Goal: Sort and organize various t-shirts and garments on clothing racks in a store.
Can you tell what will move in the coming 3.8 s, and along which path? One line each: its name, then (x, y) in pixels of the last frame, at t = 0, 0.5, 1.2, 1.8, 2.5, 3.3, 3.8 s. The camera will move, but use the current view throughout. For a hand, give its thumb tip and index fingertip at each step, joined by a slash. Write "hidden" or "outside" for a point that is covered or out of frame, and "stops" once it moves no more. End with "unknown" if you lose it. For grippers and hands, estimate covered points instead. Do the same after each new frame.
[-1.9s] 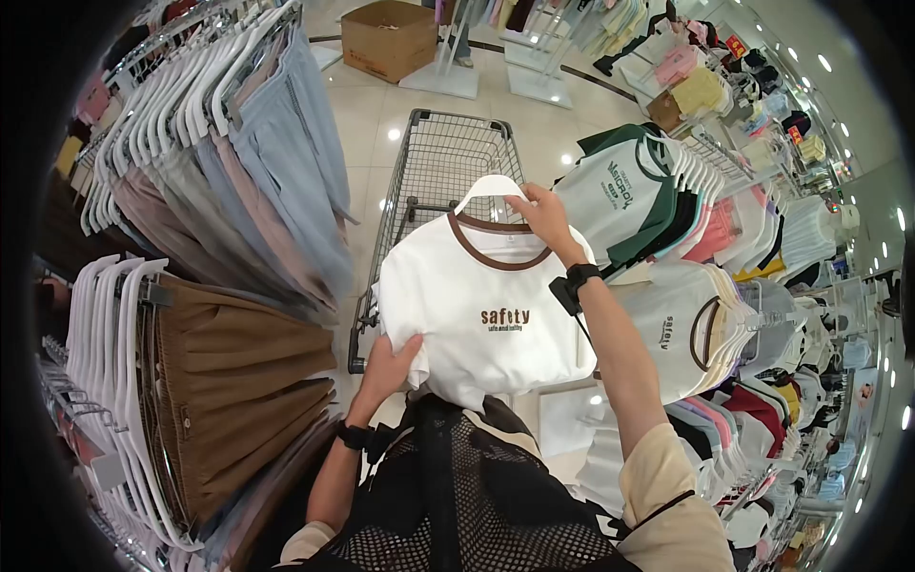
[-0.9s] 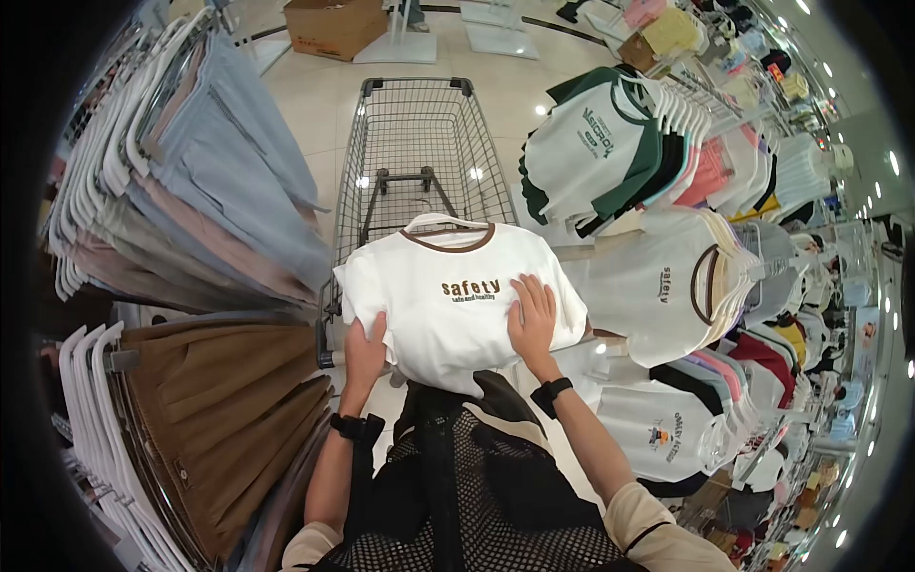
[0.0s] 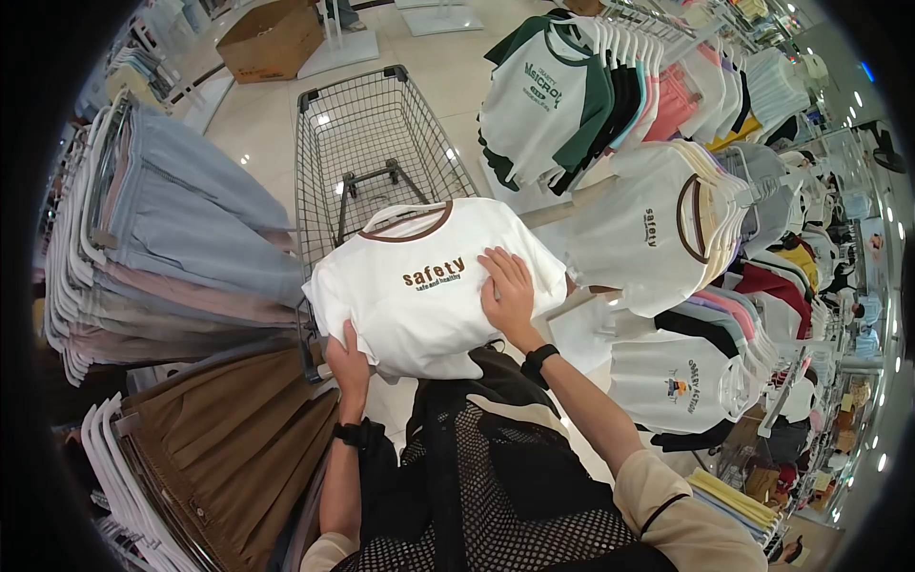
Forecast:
white safety t-shirt with brown collar: (432, 283) (429, 283) (424, 289) (417, 288) (404, 282) stops
white safety t-shirt with brown collar: (640, 229) (640, 229) (640, 229) (640, 229) (652, 234) (604, 366) (514, 342)
left hand: (347, 322)/(349, 320) (346, 323)/(349, 326) (342, 322)/(345, 317) (340, 329)/(333, 321) (408, 378)/(392, 364) (628, 345)/(633, 316) (486, 405)/(473, 377)
right hand: (493, 279)/(484, 258) (491, 280)/(487, 262) (614, 520)/(622, 504) (703, 291)/(702, 296) (716, 239)/(712, 252) (727, 339)/(737, 336) (672, 271)/(685, 267)

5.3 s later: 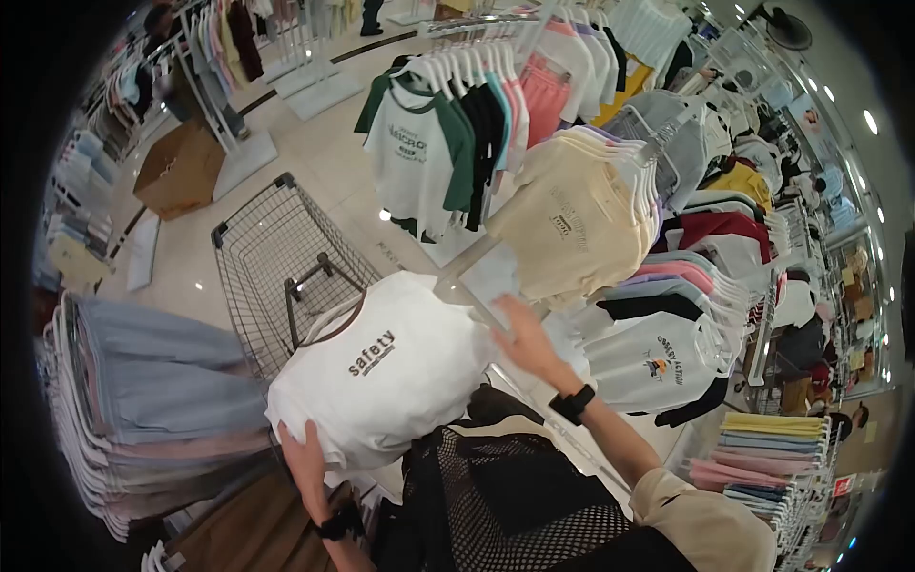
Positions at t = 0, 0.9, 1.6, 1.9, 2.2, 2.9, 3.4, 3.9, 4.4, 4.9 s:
white safety t-shirt with brown collar: (380, 366) (317, 388) (317, 388) (317, 388) (317, 388) (317, 388) (317, 388) hidden hidden hidden
cream 1990 t-shirt: (566, 229) (577, 234) (571, 380) (518, 413) (473, 420) (399, 352) (396, 359) stops
left hand: (309, 423)/(288, 412) (513, 401)/(509, 378) (542, 299)/(549, 300) (511, 381)/(534, 384) (433, 448)/(457, 434) (330, 465)/(347, 456) (363, 468)/(373, 463) (435, 439)/(432, 423) (535, 398)/(542, 389) (559, 400)/(562, 391)
right hand: (497, 330)/(500, 301) (643, 209)/(645, 210) (688, 337)/(692, 325) (675, 323)/(680, 306) (602, 306)/(607, 280) (319, 285)/(313, 261) (424, 354)/(411, 329) (557, 309)/(558, 288) (643, 198)/(656, 190) (651, 200)/(648, 217)

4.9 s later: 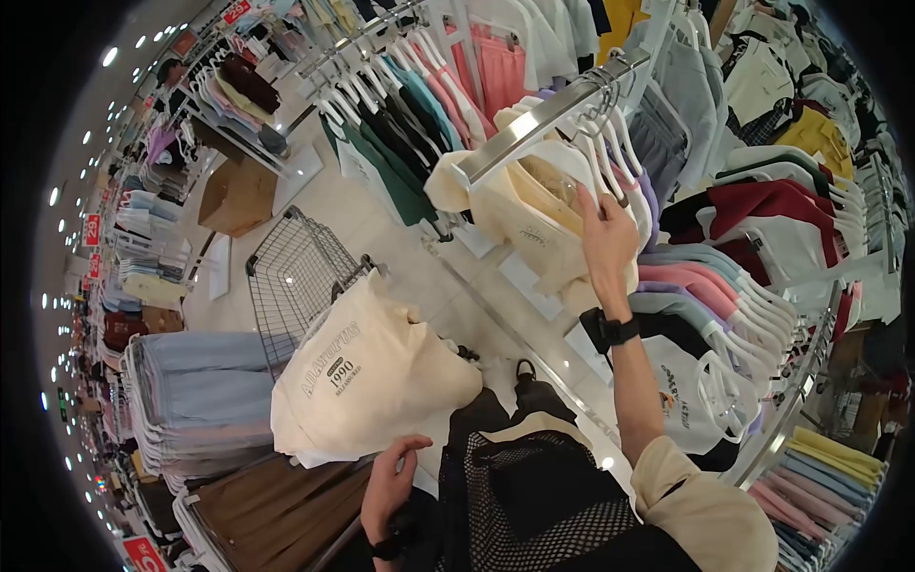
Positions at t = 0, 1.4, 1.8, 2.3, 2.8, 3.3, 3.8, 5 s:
cream 1990 t-shirt: (536, 229) (401, 474) (340, 400) (352, 384) stops
left hand: (413, 451)/(425, 442) (355, 507)/(372, 494) (321, 494)/(331, 477) (316, 471)/(297, 470) (377, 482)/(354, 470) (411, 481)/(406, 464) (434, 433)/(432, 416) (449, 422)/(452, 409)
right hand: (581, 190)/(592, 214) (297, 481)/(310, 482) (205, 385)/(228, 374) (321, 396)/(305, 376) (356, 433)/(332, 411) (433, 398)/(428, 384) (585, 193)/(606, 168) (593, 215)/(604, 235)

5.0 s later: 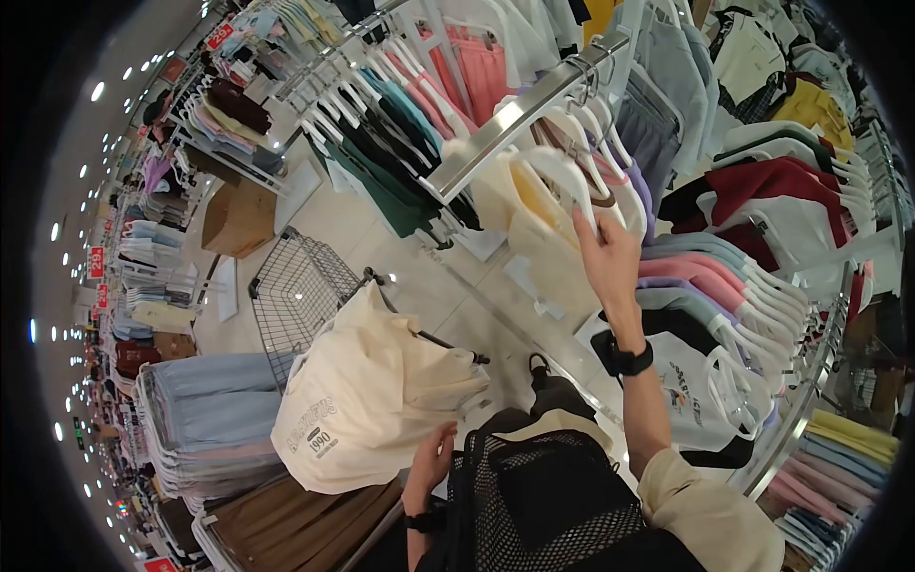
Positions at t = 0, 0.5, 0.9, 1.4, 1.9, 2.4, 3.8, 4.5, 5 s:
cream 1990 t-shirt: (536, 236) (526, 358) (451, 490) (412, 477) (328, 435) (346, 410) (349, 402) stops
white safety t-shirt with brown collar: (589, 164) (589, 164) (589, 164) (589, 164) (589, 164) (589, 164) (589, 164) (517, 237) (413, 442)
left hand: (450, 436)/(453, 423) (435, 449)/(435, 431) (423, 483)/(420, 470) (413, 524)/(413, 517) (315, 516)/(310, 505) (350, 505)/(332, 493) (410, 408)/(416, 391) (421, 394)/(427, 374) (420, 428)/(402, 386)
right hand: (575, 216)/(591, 236) (585, 388)/(603, 391) (521, 562)/(531, 558) (320, 529)/(342, 522) (204, 418)/(218, 406) (332, 437)/(308, 417) (562, 157)/(577, 164) (588, 243)/(603, 248) (484, 439)/(512, 435)

